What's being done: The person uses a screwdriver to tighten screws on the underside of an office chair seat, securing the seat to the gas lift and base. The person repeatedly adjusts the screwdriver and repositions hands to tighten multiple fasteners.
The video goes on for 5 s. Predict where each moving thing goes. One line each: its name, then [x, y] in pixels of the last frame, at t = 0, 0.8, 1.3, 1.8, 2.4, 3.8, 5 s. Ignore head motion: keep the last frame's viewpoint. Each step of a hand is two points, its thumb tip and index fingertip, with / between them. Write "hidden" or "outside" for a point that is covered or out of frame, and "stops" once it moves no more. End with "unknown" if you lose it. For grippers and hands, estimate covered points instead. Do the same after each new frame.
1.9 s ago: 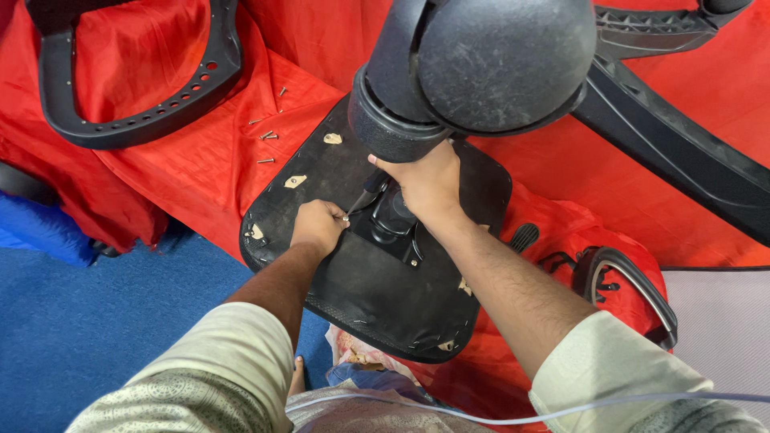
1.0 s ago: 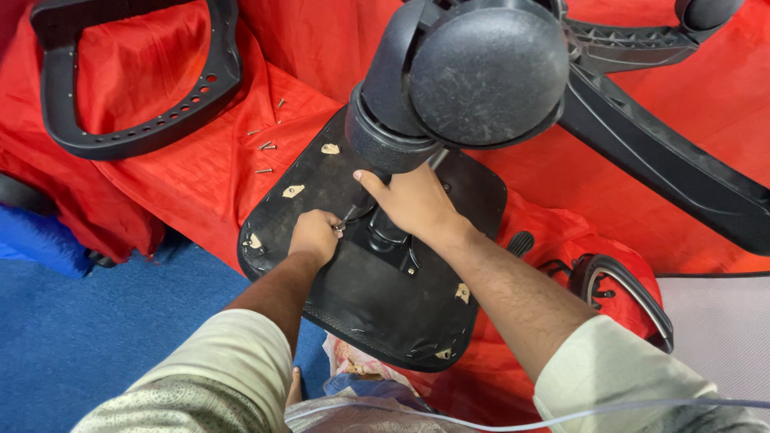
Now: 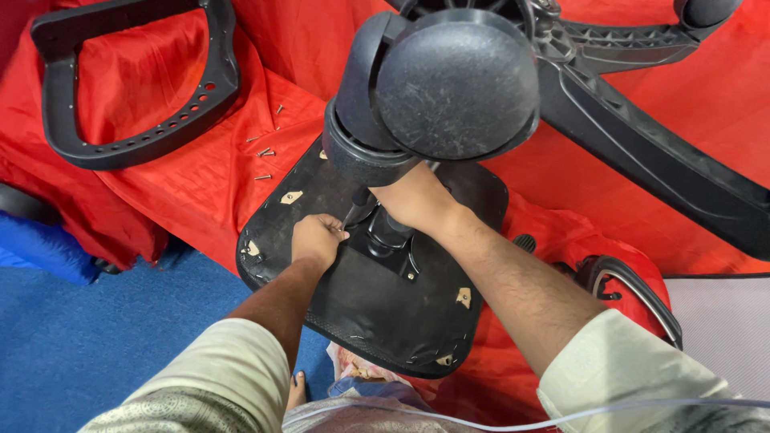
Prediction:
left hand: [345, 235]/[339, 229] [343, 236]/[345, 229] [343, 234]/[334, 221] [347, 234]/[322, 218] [338, 232]/[321, 219] [341, 233]/[333, 227] [341, 234]/[344, 222]
right hand: [365, 169]/[367, 179] [371, 178]/[366, 173] [369, 182]/[362, 165] [353, 189]/[347, 164] [347, 176]/[344, 162] [358, 188]/[359, 182] [357, 178]/[357, 177]

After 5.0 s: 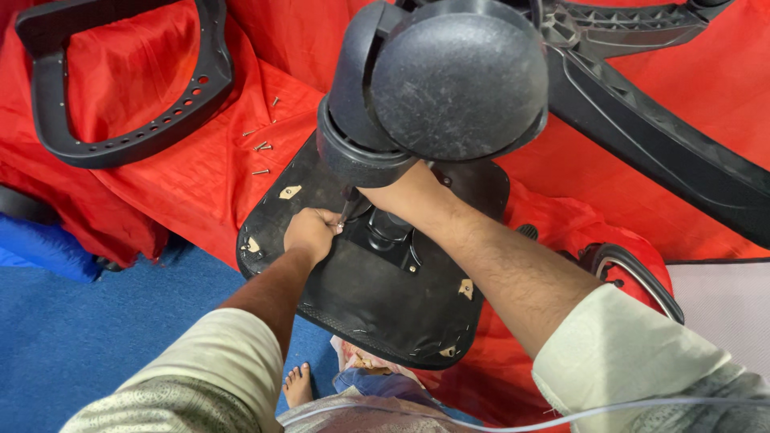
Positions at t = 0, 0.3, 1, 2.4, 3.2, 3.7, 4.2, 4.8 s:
left hand: [340, 228]/[343, 217] [340, 231]/[339, 219] [326, 231]/[341, 214] [333, 243]/[328, 195] [329, 248]/[333, 197] [327, 245]/[330, 199] [324, 241]/[334, 198] [330, 240]/[338, 196]
right hand: [353, 171]/[353, 170] [353, 171]/[354, 169] [347, 177]/[349, 170] [348, 171]/[351, 156] [350, 168]/[351, 153] [350, 161]/[349, 150] [342, 159]/[342, 147] [351, 158]/[344, 149]

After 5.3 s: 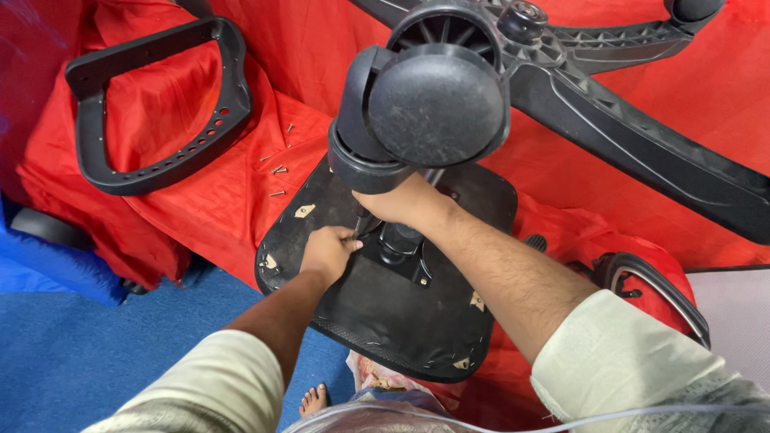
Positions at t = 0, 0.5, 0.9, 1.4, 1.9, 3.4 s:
black-handled screwdriver: [363, 223] [387, 215] [381, 218] [381, 217] [378, 220] [368, 200]
black five-spoke chair base with casters: [521, 46] [521, 46] [518, 35] [511, 32] [512, 31] [518, 29]
right hand: [356, 184]/[345, 176] [419, 156]/[425, 160] [454, 113]/[461, 102] [445, 121]/[463, 103] [441, 115]/[463, 94] [361, 200]/[360, 176]

